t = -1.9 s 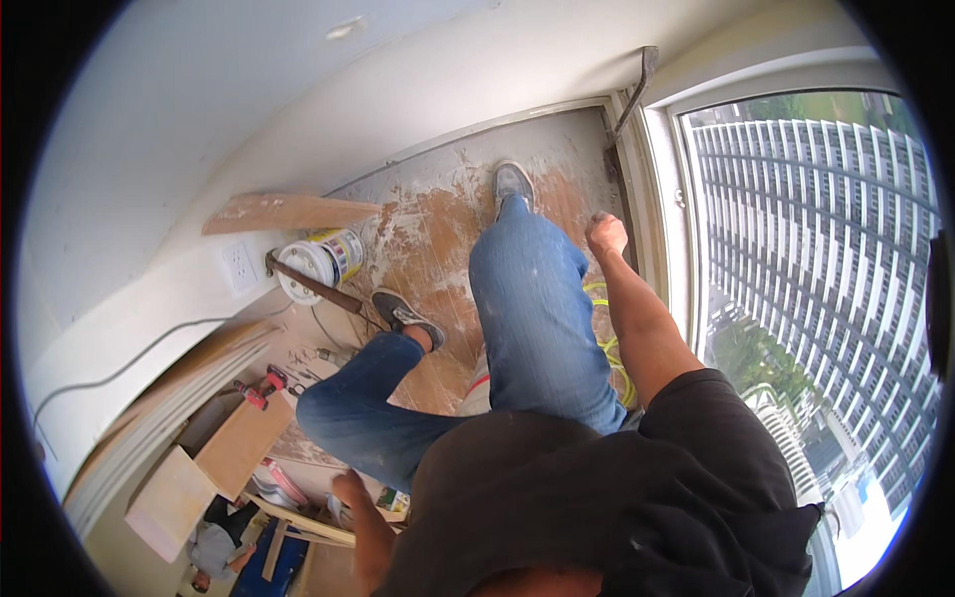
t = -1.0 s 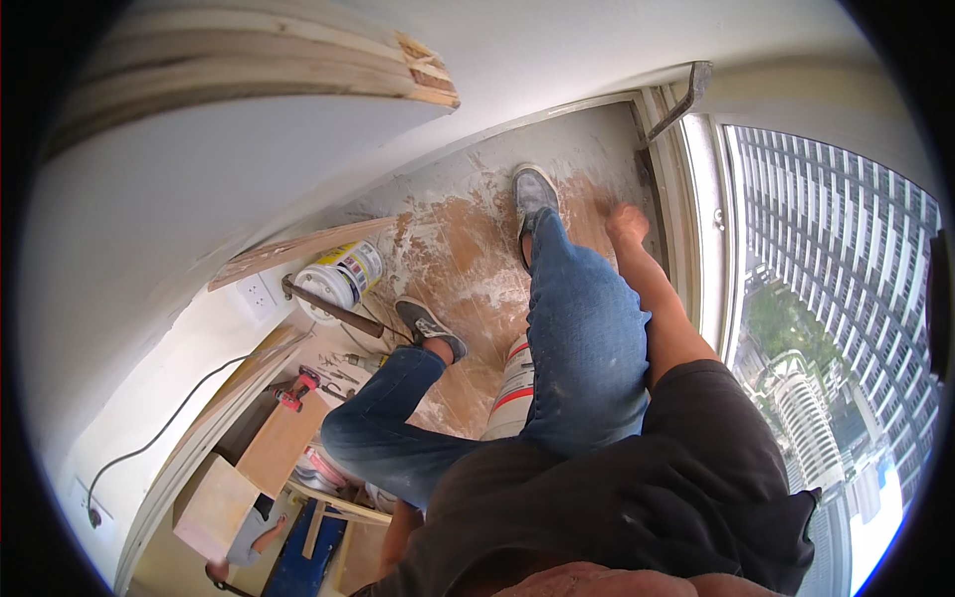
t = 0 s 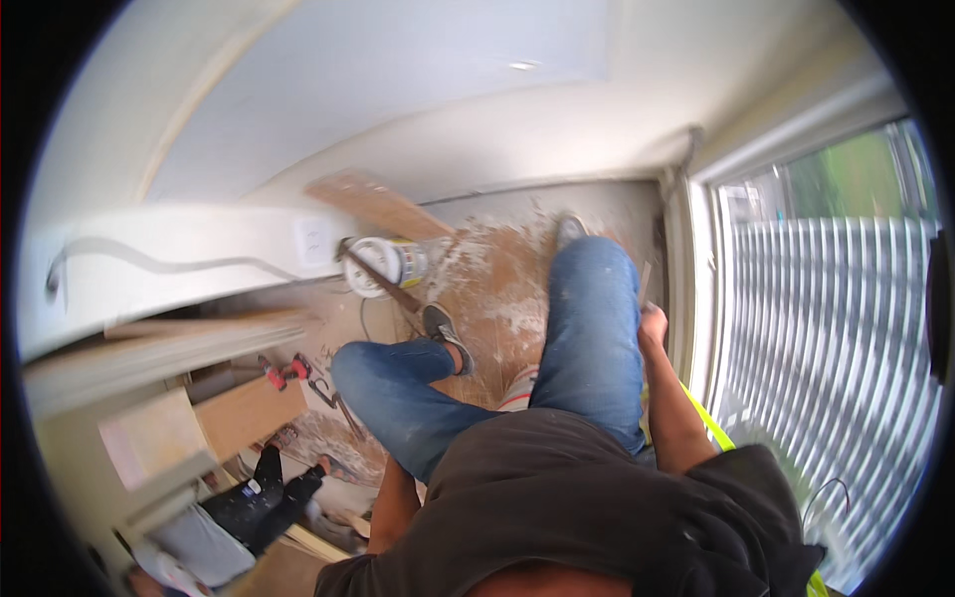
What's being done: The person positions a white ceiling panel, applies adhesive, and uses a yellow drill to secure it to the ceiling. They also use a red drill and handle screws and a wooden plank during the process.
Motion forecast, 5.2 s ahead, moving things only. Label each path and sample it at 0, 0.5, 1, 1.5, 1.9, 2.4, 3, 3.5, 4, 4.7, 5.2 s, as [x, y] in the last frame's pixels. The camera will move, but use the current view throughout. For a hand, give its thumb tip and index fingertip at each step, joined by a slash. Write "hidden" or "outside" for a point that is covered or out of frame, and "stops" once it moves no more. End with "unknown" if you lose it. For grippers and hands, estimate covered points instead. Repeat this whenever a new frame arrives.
short thin wooden stick: [645, 285] [689, 222] [400, 385] [410, 373] [425, 376] [412, 383] [432, 387] [442, 390] [440, 389] [216, 162] [223, 133]
left hand: [426, 426]/[423, 430] [356, 407]/[353, 405] [373, 392]/[378, 377] [401, 383]/[397, 385] [384, 384]/[389, 383] [392, 380]/[398, 377] [420, 400]/[414, 398] [442, 393]/[434, 387] [432, 395]/[430, 395] [212, 178]/[217, 175] [218, 147]/[223, 145]
right hand: [636, 311]/[638, 313] [680, 255]/[679, 235] [417, 381]/[428, 384] [423, 370]/[432, 374] [425, 369]/[432, 378] [418, 380]/[426, 373] [441, 380]/[448, 385] [445, 390]/[448, 395] [443, 383]/[459, 389] [463, 343]/[473, 352] [471, 337]/[481, 346]

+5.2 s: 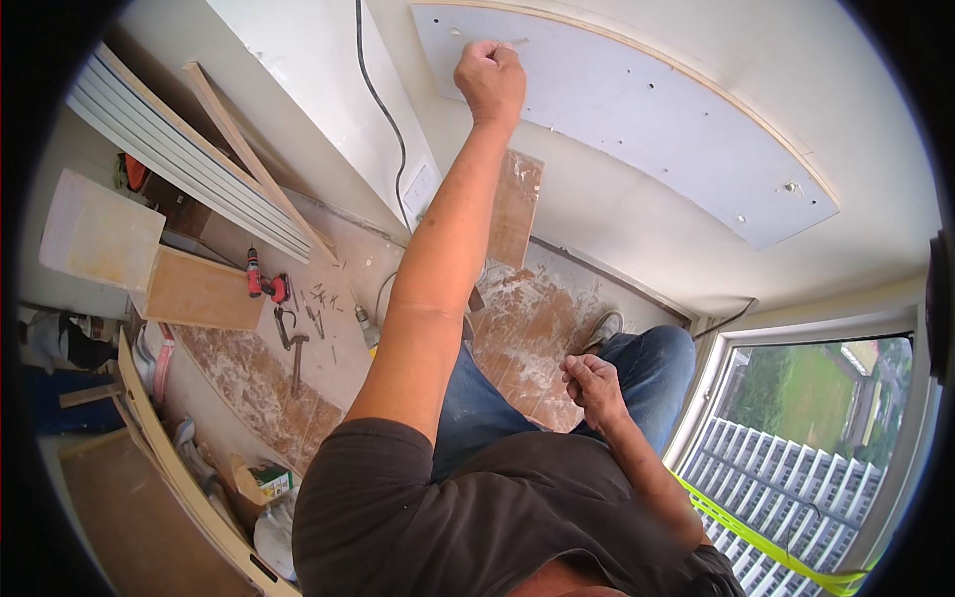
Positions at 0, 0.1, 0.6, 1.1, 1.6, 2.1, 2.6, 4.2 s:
left hand: [501, 47]/[497, 50] [498, 49]/[496, 51] [506, 41]/[501, 47] [512, 48]/[503, 49] [515, 46]/[505, 54] [511, 48]/[504, 51] [521, 44]/[512, 49] [480, 280]/[474, 282]

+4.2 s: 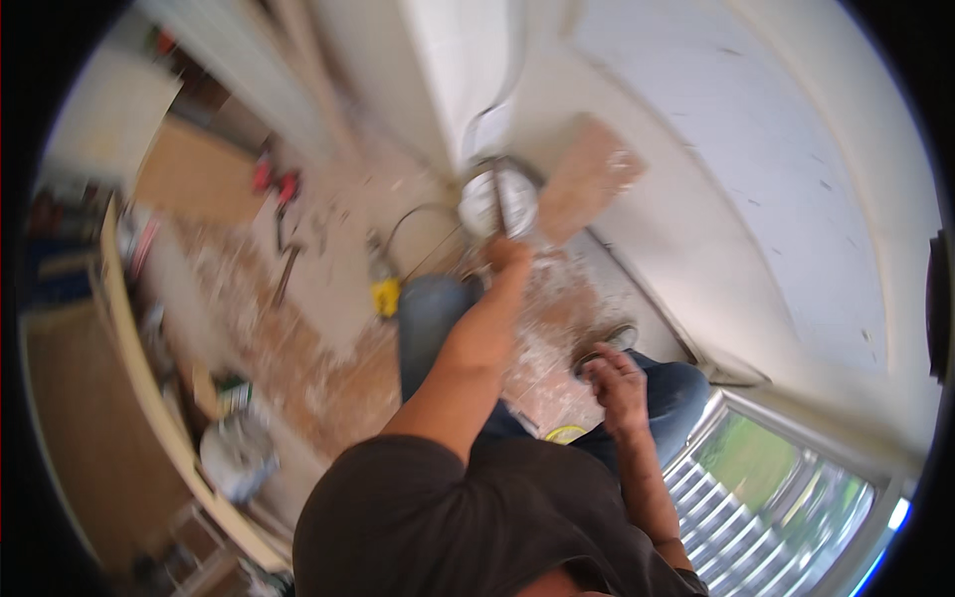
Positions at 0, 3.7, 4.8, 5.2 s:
red cordless drill: [272, 178] [234, 213] [426, 490] [407, 498]
left hand: [520, 249]/[512, 248] [278, 255]/[257, 245] [337, 465]/[330, 445] [267, 350]/[259, 334]
right hand: [596, 362]/[596, 346] outside [463, 429]/[446, 423] [446, 446]/[431, 429]

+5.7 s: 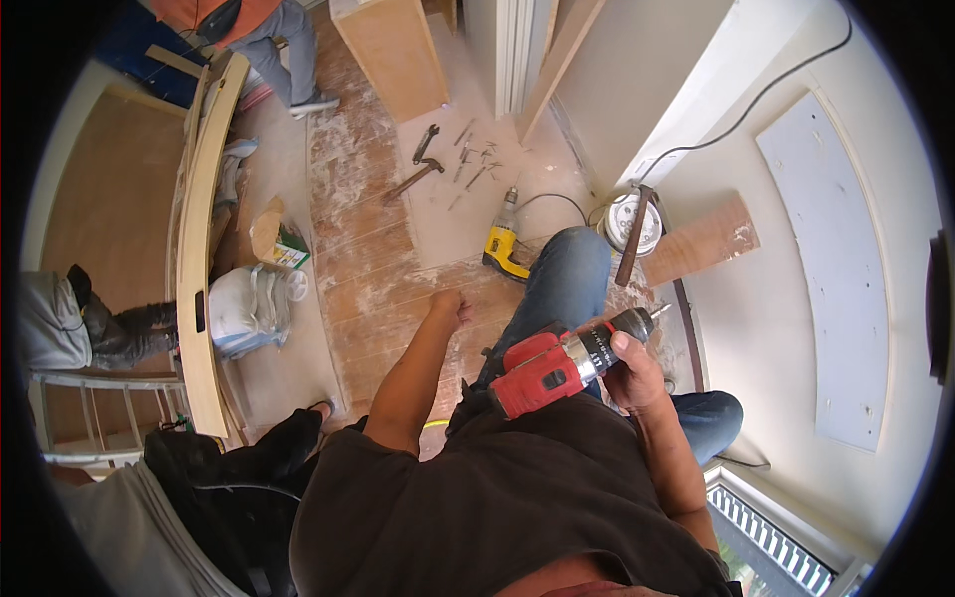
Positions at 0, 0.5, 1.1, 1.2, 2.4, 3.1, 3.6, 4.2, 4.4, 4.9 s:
red cordless drill: [555, 369] [552, 370] [547, 359] [548, 359] [490, 318] [472, 306] [398, 297] [456, 320] [465, 299] [466, 277]
long thin wooden stick: hidden hidden hidden hidden hidden outside [510, 17] [657, 143] [666, 202] [669, 342]
left hand: [464, 291]/[466, 293] [465, 237]/[464, 239] [480, 213]/[480, 209] [482, 211]/[482, 206] [518, 357]/[517, 338] [499, 348]/[501, 332] [423, 325]/[415, 306] [467, 337]/[462, 336] [469, 319]/[460, 312] [466, 295]/[456, 285]
right hand: [617, 336]/[584, 331] [605, 335]/[584, 327] [589, 323]/[575, 322] [589, 323]/[574, 321] [829, 191]/[831, 199] outside/[623, 8] outside [703, 236]/[684, 235] [721, 369]/[717, 349] [706, 388]/[684, 376]

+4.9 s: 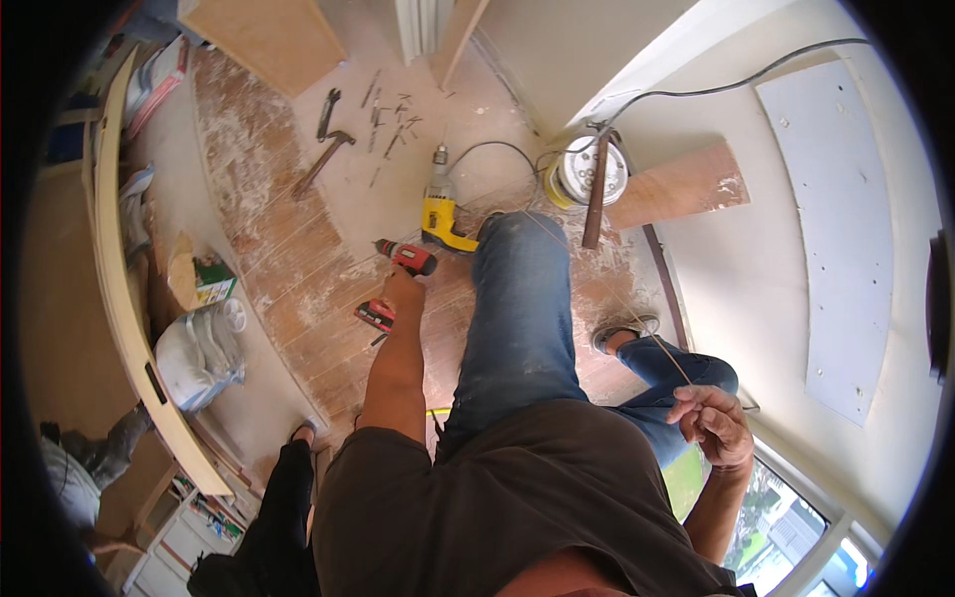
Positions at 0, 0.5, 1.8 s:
large hammer with dark wooden handle: [598, 187] [598, 187] [640, 174]
long thin wooden stick: [666, 352] [671, 348] [752, 355]
left hand: [412, 282]/[399, 274] [435, 262]/[414, 259] [637, 240]/[633, 237]
right hand: [709, 411]/[683, 390] [714, 408]/[684, 386] [740, 395]/[717, 411]

